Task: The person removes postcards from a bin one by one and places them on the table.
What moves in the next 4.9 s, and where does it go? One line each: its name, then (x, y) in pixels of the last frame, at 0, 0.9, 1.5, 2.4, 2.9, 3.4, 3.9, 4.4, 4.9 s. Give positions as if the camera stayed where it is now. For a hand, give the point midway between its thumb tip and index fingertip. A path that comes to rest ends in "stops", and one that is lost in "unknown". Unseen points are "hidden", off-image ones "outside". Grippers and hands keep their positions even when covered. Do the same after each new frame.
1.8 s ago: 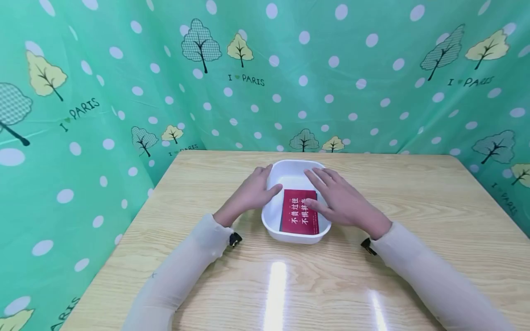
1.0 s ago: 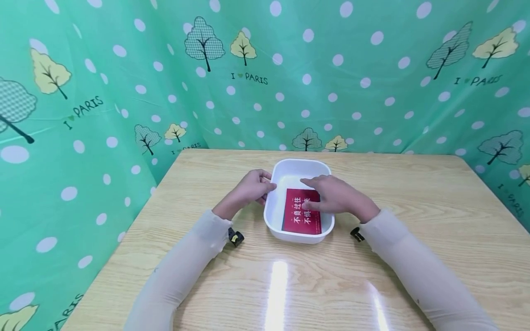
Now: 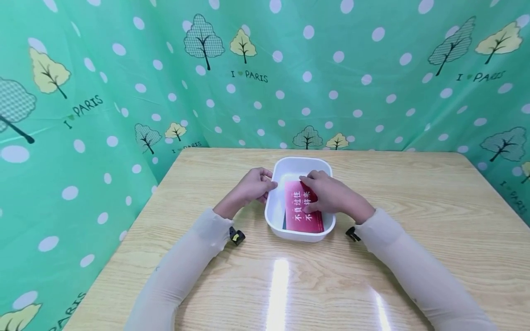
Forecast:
red postcard: (304, 207) (315, 188) (361, 165) (366, 191) (362, 195) stops
right hand: (300, 195) (323, 163) (375, 136) (371, 173) (365, 183) (366, 181) (349, 163) (314, 173) (300, 194)

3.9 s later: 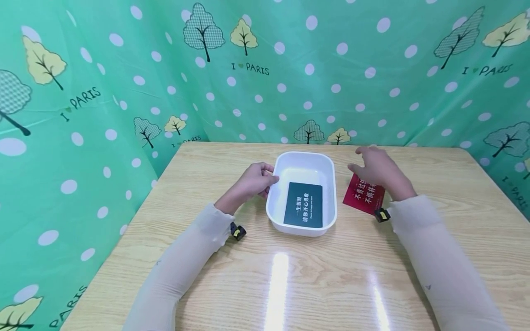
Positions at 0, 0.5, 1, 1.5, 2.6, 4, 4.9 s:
dark green postcard with two lines of white text: (303, 205) (303, 205) (303, 205) (304, 206) (305, 202) (326, 169) (369, 158)
right hand: (351, 158) (315, 169) (302, 189) (299, 199) (300, 191) (336, 145) (389, 131)

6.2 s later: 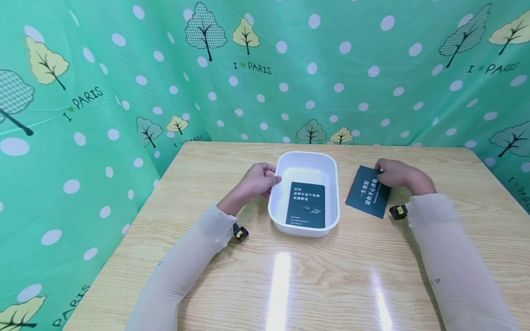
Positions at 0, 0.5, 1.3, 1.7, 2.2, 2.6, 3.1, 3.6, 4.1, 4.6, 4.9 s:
right hand: (376, 174) (375, 175) (370, 168) (350, 161) (321, 165) (309, 178) (305, 188) (304, 194) (304, 194) (303, 191) (303, 186)

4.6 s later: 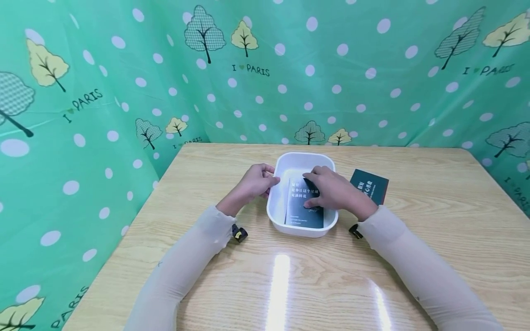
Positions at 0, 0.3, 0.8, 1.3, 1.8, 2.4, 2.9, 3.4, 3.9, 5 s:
dark green postcard with planet drawing: (305, 202) (304, 200) (304, 197) (321, 174) (348, 155) (371, 163) (367, 186) (365, 190) stops
right hand: (301, 192) (301, 187) (307, 169) (331, 146) (369, 127) (392, 136) (380, 160) (366, 167) (366, 177) (364, 172)

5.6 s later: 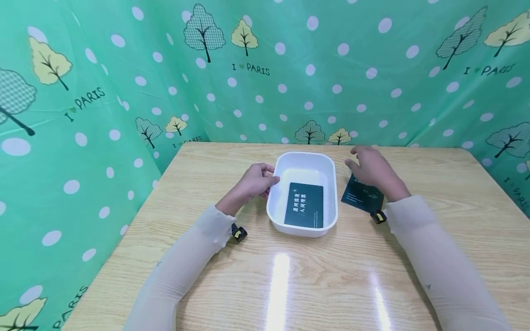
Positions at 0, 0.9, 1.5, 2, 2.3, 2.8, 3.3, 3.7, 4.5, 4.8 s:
dark green postcard with white text and small star: (304, 205) (304, 205) (304, 205) (304, 205) (304, 205) (304, 202) (303, 200) (303, 198) (314, 173) (326, 163)
right hand: (347, 156) (304, 178) (298, 198) (299, 200) (298, 200) (297, 197) (297, 186) (303, 174) (324, 147) (341, 137)

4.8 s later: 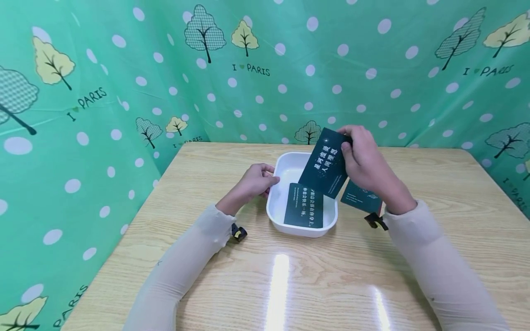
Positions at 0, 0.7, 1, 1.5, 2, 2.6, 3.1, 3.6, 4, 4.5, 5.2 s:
dark green postcard with white text and small star: (326, 163) (359, 155) (367, 162) (366, 178) (366, 185) (367, 187) stops
right hand: (340, 136) (377, 125) (384, 130) (376, 148) (372, 162) (361, 170) (359, 172) (358, 174) (357, 170) (344, 156) (307, 174)

